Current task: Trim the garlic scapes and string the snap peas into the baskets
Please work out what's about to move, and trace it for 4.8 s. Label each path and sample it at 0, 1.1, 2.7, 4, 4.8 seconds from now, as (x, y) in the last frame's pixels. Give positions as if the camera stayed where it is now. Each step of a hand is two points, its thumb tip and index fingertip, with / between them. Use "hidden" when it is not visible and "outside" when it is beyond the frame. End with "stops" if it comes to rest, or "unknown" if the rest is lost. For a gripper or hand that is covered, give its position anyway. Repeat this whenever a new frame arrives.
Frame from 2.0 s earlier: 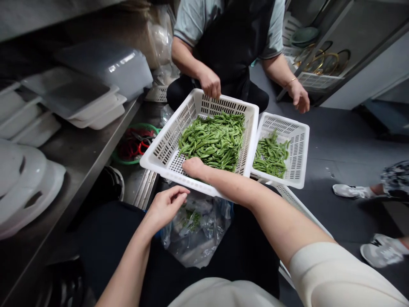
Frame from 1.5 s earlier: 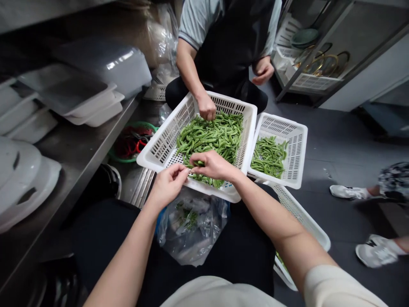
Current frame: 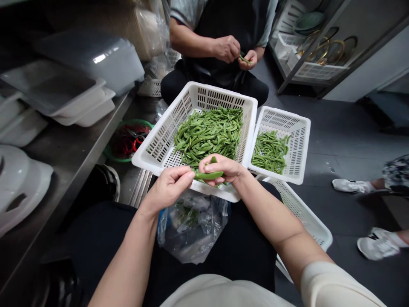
handful of green snap peas: (210, 174) (235, 168) hidden hidden hidden
handful of green snap peas: hidden hidden hidden (182, 166) (191, 183)
left hand: (195, 173)/(182, 190) (231, 163)/(217, 180) (189, 222)/(189, 227) (195, 149)/(193, 148) (203, 169)/(196, 170)
right hand: (203, 170)/(204, 176) (220, 166)/(222, 173) (196, 169)/(195, 170) (200, 157)/(204, 163) (209, 165)/(213, 171)

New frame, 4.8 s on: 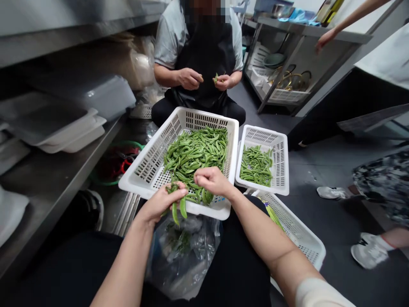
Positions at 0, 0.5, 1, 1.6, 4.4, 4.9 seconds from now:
handful of green snap peas: (178, 206) (156, 237) (164, 241) (187, 195) hidden hidden
left hand: (189, 190)/(184, 191) (164, 215)/(161, 217) (168, 205)/(161, 213) (174, 242)/(179, 236) unknown
right hand: (195, 186)/(200, 191) (180, 240)/(190, 237) (163, 216)/(169, 227) (181, 194)/(179, 190) (186, 187)/(186, 190) unknown

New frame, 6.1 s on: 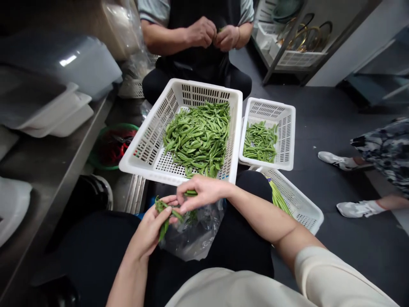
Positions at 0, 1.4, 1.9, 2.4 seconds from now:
handful of green snap peas: (166, 215) hidden hidden (176, 199)
handful of green snap peas: (190, 194) hidden hidden (212, 156)

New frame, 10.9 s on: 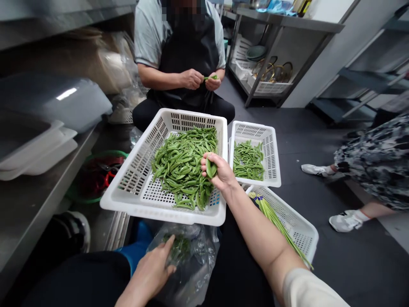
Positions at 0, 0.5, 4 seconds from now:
left hand: (171, 266)/(176, 249) (170, 194)/(171, 194) (176, 224)/(177, 231)
right hand: (205, 155)/(206, 156) (201, 158)/(205, 160) (179, 185)/(190, 188)

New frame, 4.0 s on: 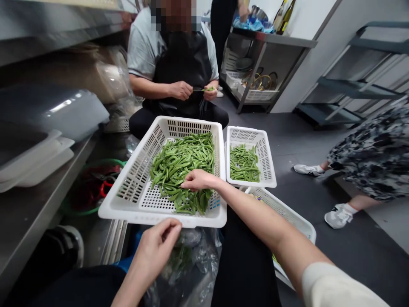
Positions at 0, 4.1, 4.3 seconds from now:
left hand: (180, 227)/(181, 235) (144, 219)/(148, 229) (163, 214)/(157, 232)
right hand: (180, 189)/(191, 191) (177, 214)/(162, 211) (174, 225)/(166, 220)

